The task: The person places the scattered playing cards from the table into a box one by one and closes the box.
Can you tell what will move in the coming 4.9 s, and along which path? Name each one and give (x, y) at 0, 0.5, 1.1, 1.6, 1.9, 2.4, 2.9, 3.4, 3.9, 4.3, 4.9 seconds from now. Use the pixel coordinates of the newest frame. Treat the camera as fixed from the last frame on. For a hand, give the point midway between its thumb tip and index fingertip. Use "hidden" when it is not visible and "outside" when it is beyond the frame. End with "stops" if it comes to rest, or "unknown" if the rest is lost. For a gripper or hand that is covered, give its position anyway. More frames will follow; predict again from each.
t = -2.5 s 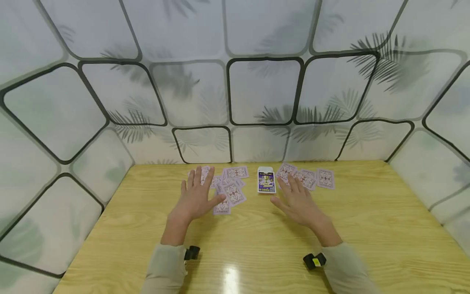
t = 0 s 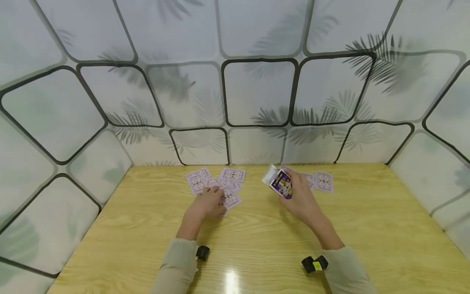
purple playing card box: (281, 183) (282, 186) (283, 187) (282, 187) (282, 187) (280, 188) (278, 190) (275, 192) (273, 196) (272, 197) (271, 200)
purple-backed playing card: (230, 197) (229, 205) (223, 207) (217, 202) (215, 203) (217, 203) (222, 191) (233, 180) (242, 186) (244, 190) (243, 193)
left hand: (224, 203) (224, 209) (218, 205) (213, 205) (210, 204) (208, 202) (211, 190) (221, 178) (231, 182) stops
right hand: (283, 183) (283, 186) (284, 188) (282, 188) (283, 188) (282, 189) (280, 191) (276, 192) (272, 196) (272, 196) (269, 200)

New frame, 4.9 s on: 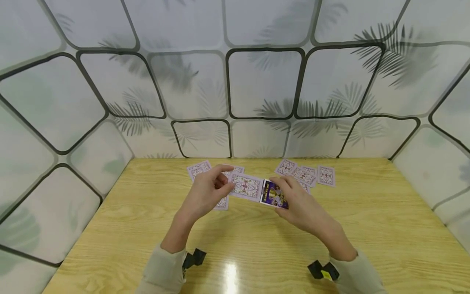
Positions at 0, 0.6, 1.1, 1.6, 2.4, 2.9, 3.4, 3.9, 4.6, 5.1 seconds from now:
purple-backed playing card: (246, 187) (249, 186) (254, 187) (258, 188) hidden hidden hidden hidden hidden hidden
left hand: (235, 177) (237, 178) (244, 179) (250, 183) (250, 185) (229, 193) (219, 207) stops
right hand: (272, 194) (273, 193) (272, 193) (273, 193) (273, 193) (277, 191) (279, 191) stops

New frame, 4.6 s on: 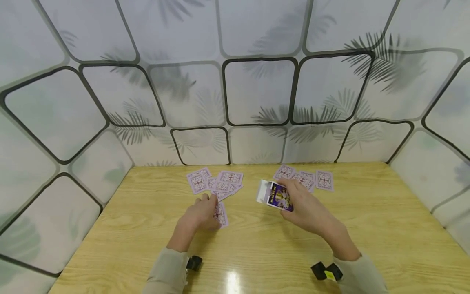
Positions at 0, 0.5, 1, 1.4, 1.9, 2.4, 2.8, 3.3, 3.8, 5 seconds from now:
purple-backed playing card: (220, 215) (219, 217) (219, 211) (223, 202) (228, 184) (237, 186) (245, 192) (248, 196) stops
left hand: (217, 215) (217, 215) (214, 201) (218, 191) (219, 180) (227, 186) (236, 192) (239, 192) stops
right hand: (279, 195) (279, 195) (279, 195) (279, 196) (279, 196) (277, 196) (276, 198) (273, 200) stops

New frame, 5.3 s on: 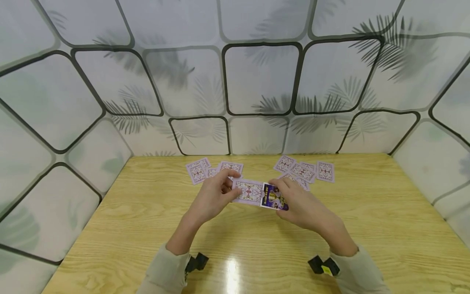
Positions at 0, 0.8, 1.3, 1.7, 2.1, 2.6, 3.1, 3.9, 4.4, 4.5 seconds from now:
purple playing card box: (274, 197) (274, 195) (276, 192) stops
purple-backed playing card: (248, 192) (250, 190) (254, 187) (256, 185) (258, 185) (260, 183) hidden hidden hidden hidden
left hand: (241, 184) (239, 180) (242, 181) (244, 181) (248, 182) (250, 184) (250, 183) (223, 181) (220, 203) (219, 204)
right hand: (272, 197) (272, 194) (274, 192) stops

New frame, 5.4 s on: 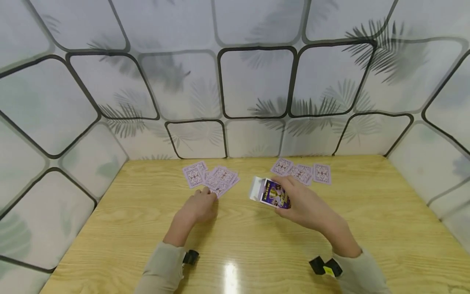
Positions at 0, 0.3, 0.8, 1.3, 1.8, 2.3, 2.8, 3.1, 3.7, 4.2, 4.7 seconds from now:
purple-backed playing card: (221, 187) (218, 196) (217, 202) (215, 205) (215, 206) (218, 211) (225, 200) (226, 192) (234, 188) (239, 190) (241, 192)
left hand: (214, 206) (212, 209) (213, 210) (210, 211) (208, 213) (211, 208) (216, 194) (216, 188) (223, 185) (228, 186) (230, 187)

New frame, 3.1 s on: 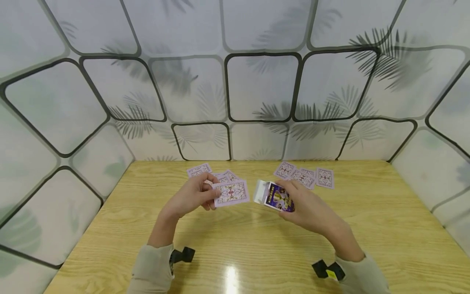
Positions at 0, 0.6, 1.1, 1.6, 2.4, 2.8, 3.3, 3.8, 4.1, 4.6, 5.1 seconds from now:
purple-backed playing card: (231, 193) (238, 190) (243, 191) (245, 193) (246, 196) (247, 196) (247, 197) (249, 197) (250, 197) (250, 194) (253, 188)
left hand: (220, 189) (227, 186) (232, 187) (234, 188) (237, 189) (237, 188) (238, 189) (240, 189) (241, 188) (238, 186) (240, 182)

